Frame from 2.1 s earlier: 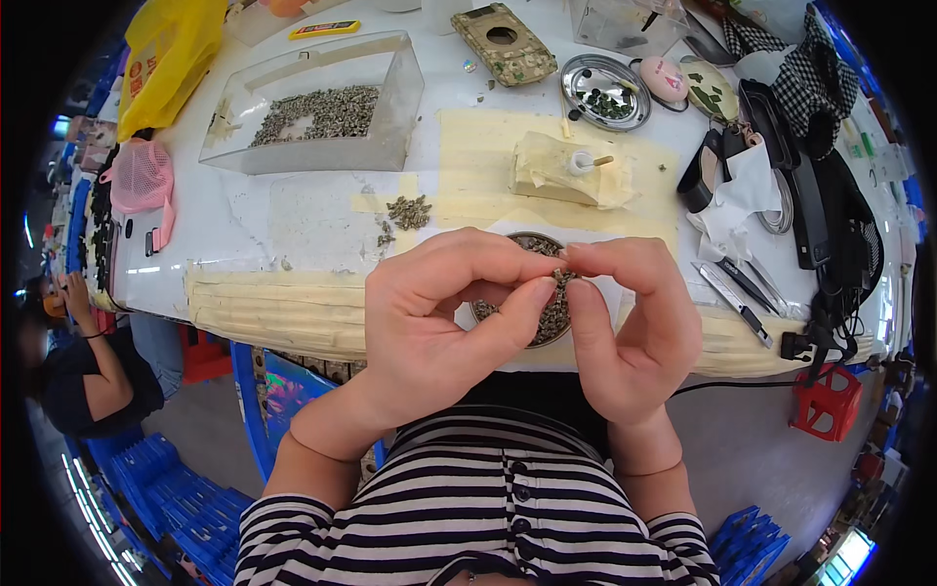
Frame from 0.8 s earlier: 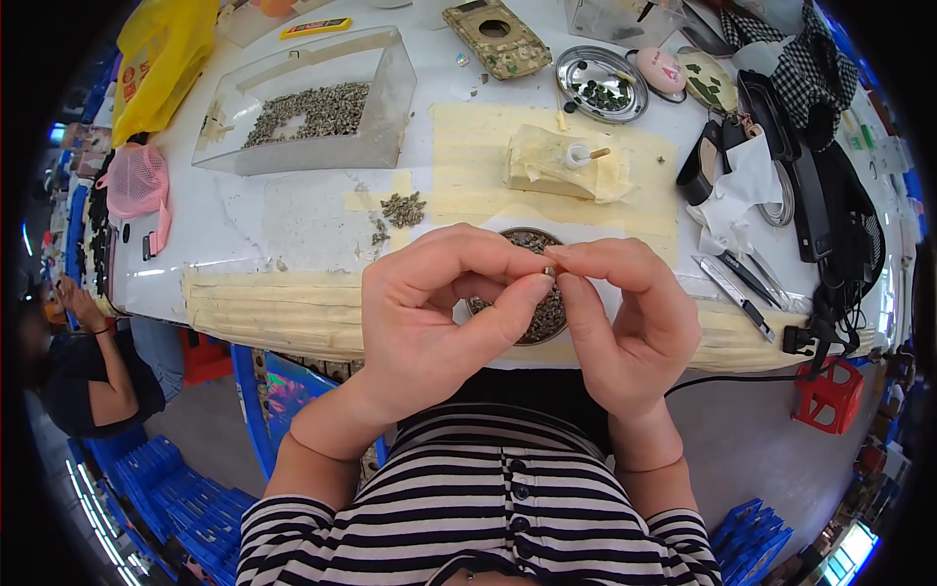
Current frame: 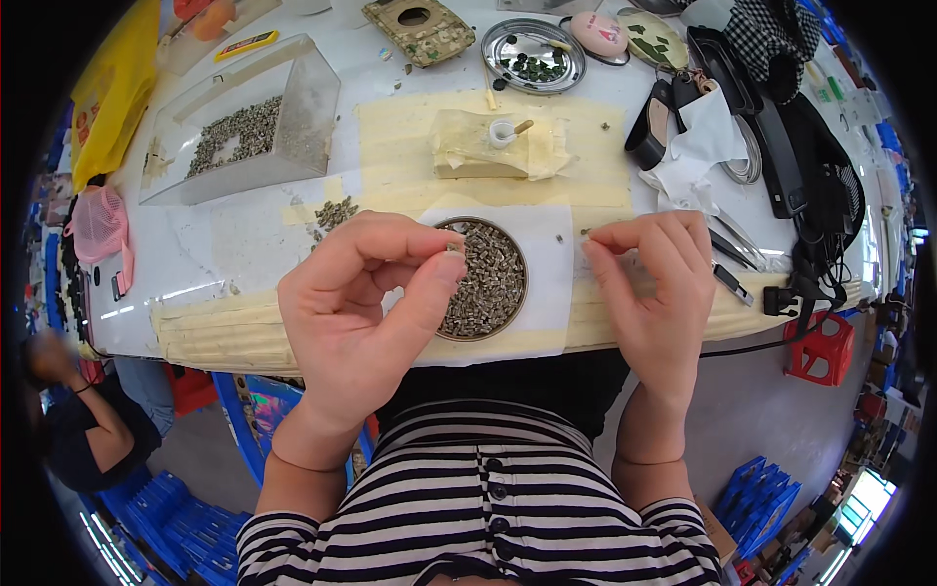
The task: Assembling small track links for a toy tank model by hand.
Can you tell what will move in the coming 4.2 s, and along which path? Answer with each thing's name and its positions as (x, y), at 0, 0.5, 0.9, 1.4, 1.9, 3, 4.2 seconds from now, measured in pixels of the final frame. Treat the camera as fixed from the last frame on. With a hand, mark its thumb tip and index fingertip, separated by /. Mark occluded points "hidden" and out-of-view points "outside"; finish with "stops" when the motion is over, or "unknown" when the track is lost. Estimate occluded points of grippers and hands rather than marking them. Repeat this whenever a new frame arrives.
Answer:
small grey-tan track link: (455, 249) (458, 248) (503, 234) (485, 228) (476, 230) (468, 227) (459, 212)
left hand: (448, 272)/(441, 243) (445, 261)/(447, 237) (489, 261)/(495, 228) (467, 249)/(468, 223) (463, 255)/(456, 224) (455, 255)/(455, 224) (442, 242)/(452, 212)
right hand: (598, 248)/(607, 246) (569, 230)/(586, 227) (505, 249)/(531, 241) (484, 254)/(508, 243) (489, 257)/(497, 240) (494, 250)/(500, 243) (493, 250)/(493, 230)

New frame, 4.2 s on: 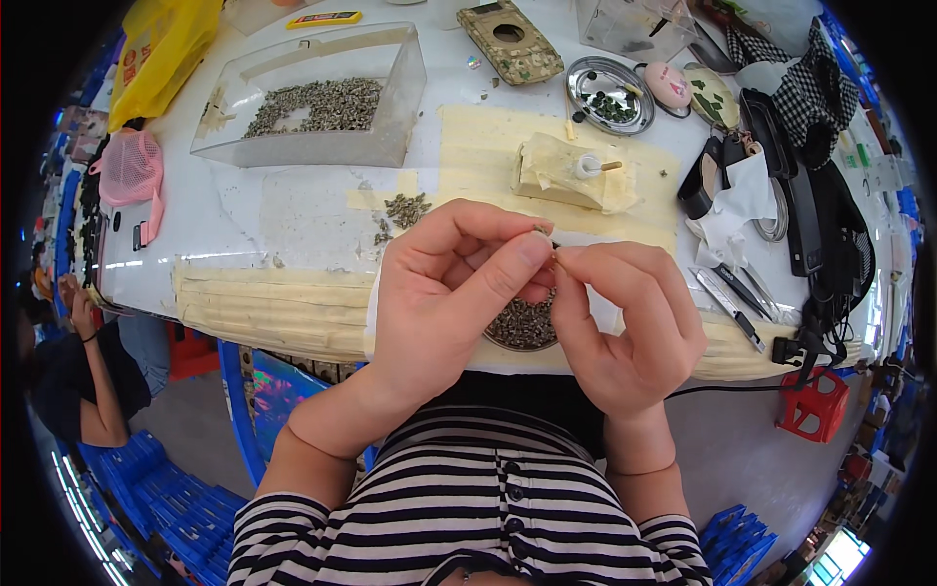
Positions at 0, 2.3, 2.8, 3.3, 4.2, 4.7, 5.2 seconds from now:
small grey-tan track link: (543, 230) (513, 226) (509, 226) (515, 246) (532, 274) (538, 267) (537, 265)
thin glue applicator stick: (609, 167) (600, 237) (629, 162) (610, 164) stops
left hand: (525, 255)/(536, 229) (505, 248)/(504, 217) (501, 247)/(499, 215) (505, 268)/(505, 235) (520, 281)/(527, 261) (520, 285)/(523, 267) (522, 284)/(525, 271)
right hand: (561, 270)/(573, 253) (593, 230)/(616, 230) (642, 161)/(655, 162) (541, 278)/(544, 263) (543, 284)/(536, 280) (554, 280)/(570, 261) (553, 281)/(563, 256)

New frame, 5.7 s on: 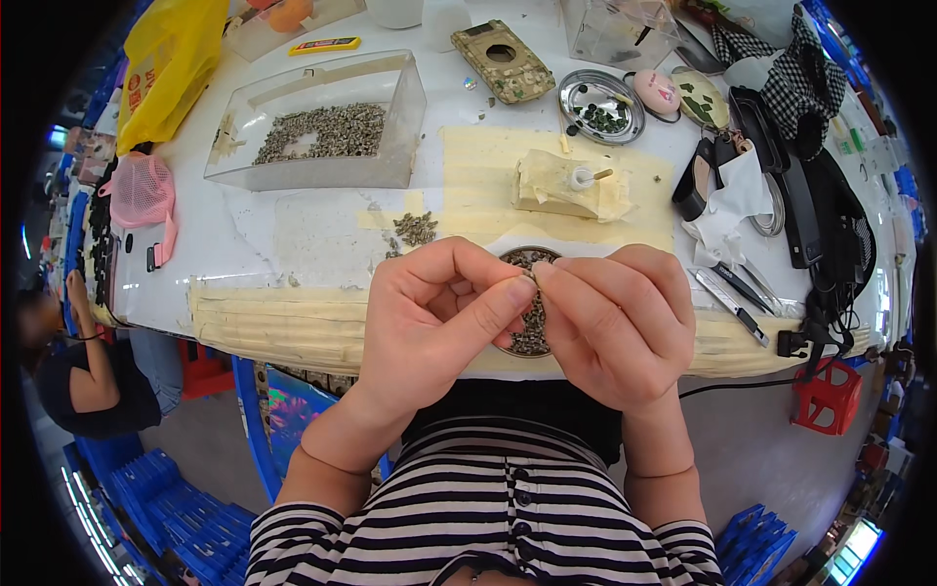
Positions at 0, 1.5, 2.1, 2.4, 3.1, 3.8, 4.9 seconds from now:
small grey-tan track link: (529, 275) (540, 283) (543, 280) (545, 280) (546, 284) (544, 285) (542, 259)
left hand: (519, 292)/(518, 286) (519, 285)/(521, 273) stops
right hand: (556, 299)/(552, 266) (548, 316)/(540, 277) (548, 312)/(543, 270) (549, 312)/(544, 271) (547, 317)/(544, 274) (549, 316)/(544, 274) (557, 302)/(549, 253)

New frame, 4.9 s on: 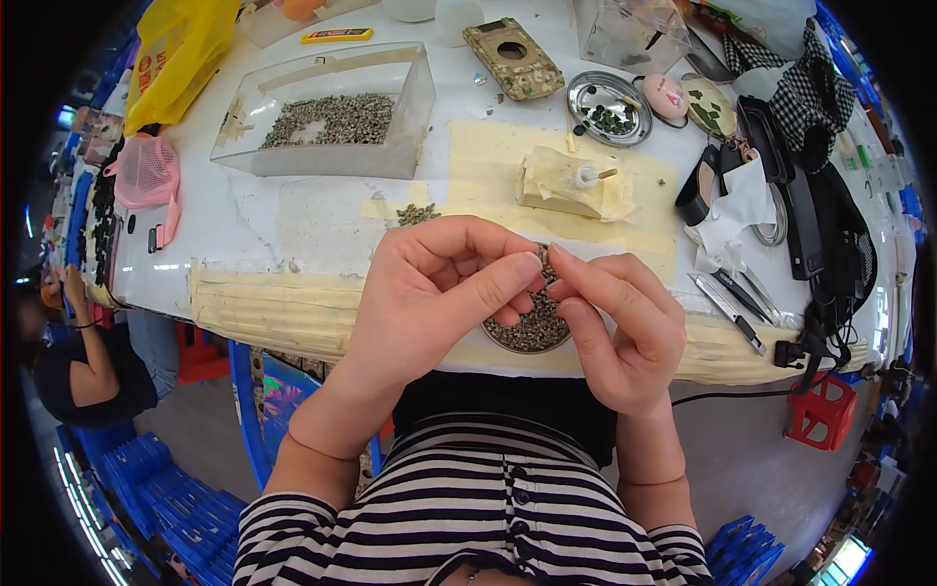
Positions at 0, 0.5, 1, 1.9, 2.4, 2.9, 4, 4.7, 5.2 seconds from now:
small grey-tan track link: (543, 255) (542, 255) (542, 255) (541, 255) (538, 255) (533, 252) (453, 265) hidden hidden
small grey-tan track link: hidden hidden hidden hidden hidden hidden (400, 240) (506, 271) (543, 278)
right hand: (557, 299)/(551, 250) (558, 298)/(551, 247) (558, 298)/(549, 249) (553, 299)/(546, 248) (548, 299)/(541, 254) (550, 300)/(551, 245) (616, 299)/(616, 275) (525, 285)/(521, 256) (551, 286)/(558, 265)

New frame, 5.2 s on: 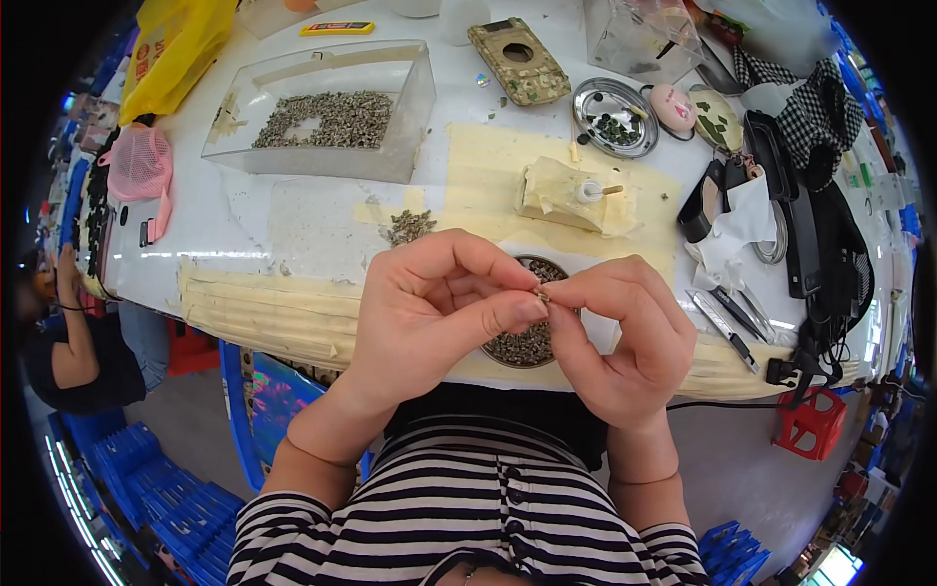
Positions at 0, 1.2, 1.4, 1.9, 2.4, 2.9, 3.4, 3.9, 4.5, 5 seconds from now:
thin glue applicator stick: (612, 190) (612, 190) (612, 190) (612, 190) (612, 190) (612, 190) (612, 190) (632, 194) (609, 235) (606, 231)
small grey-tan track link: (540, 294) (554, 297) (554, 298) (548, 282) (550, 278) (555, 280) (545, 276) (534, 251) (542, 256) (539, 258)
left hand: (522, 310)/(523, 281) (525, 306)/(541, 277) (525, 311)/(541, 282) (528, 290)/(538, 267) (530, 292)/(531, 275) (533, 285)/(547, 259) (528, 282)/(536, 257) (519, 262)/(521, 239) (521, 266)/(525, 243) unknown
right hand: (548, 301)/(556, 283) (559, 292)/(555, 294) (561, 294)/(556, 296) (561, 285)/(561, 277) (558, 285)/(565, 267) (557, 288)/(575, 279) (597, 266)/(613, 251) (641, 204)/(654, 197) (611, 229)/(624, 236) (614, 225)/(624, 233)

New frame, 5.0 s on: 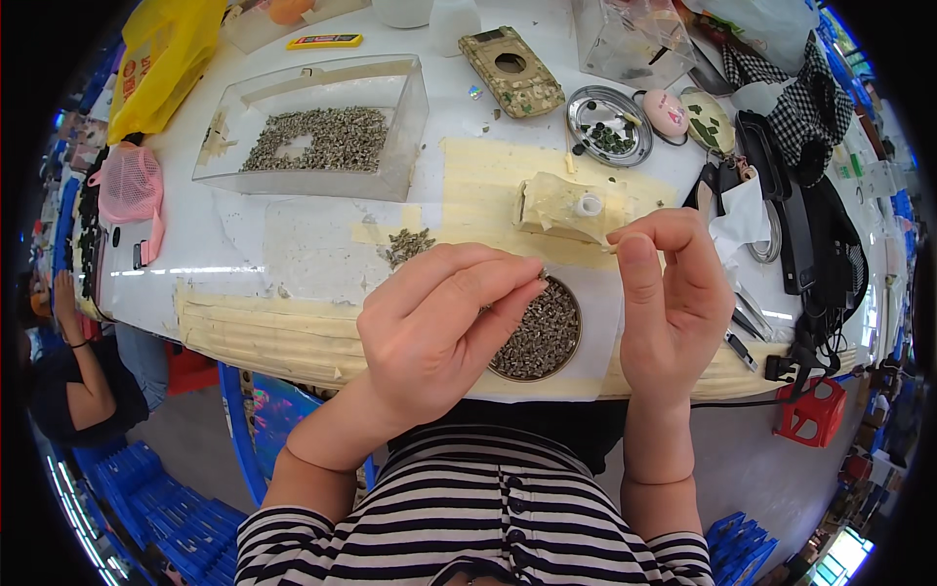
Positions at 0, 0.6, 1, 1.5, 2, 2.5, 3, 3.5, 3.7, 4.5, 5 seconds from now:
thin glue applicator stick: (606, 248) (608, 194) stops
small grey-tan track link: (541, 275) (538, 278) (542, 286) (546, 282) (558, 301) (540, 290) (534, 278) (546, 300) (541, 285) (536, 294) (543, 290)
right hand: (613, 239)/(623, 247) (624, 223)/(636, 212) (561, 301)/(546, 278) (538, 310)/(553, 286) (554, 317)/(543, 300) (531, 322)/(537, 275) (528, 314)/(537, 276) (556, 313)/(545, 290) (538, 309)/(550, 279) (553, 309)/(531, 276) (544, 309)/(553, 283)

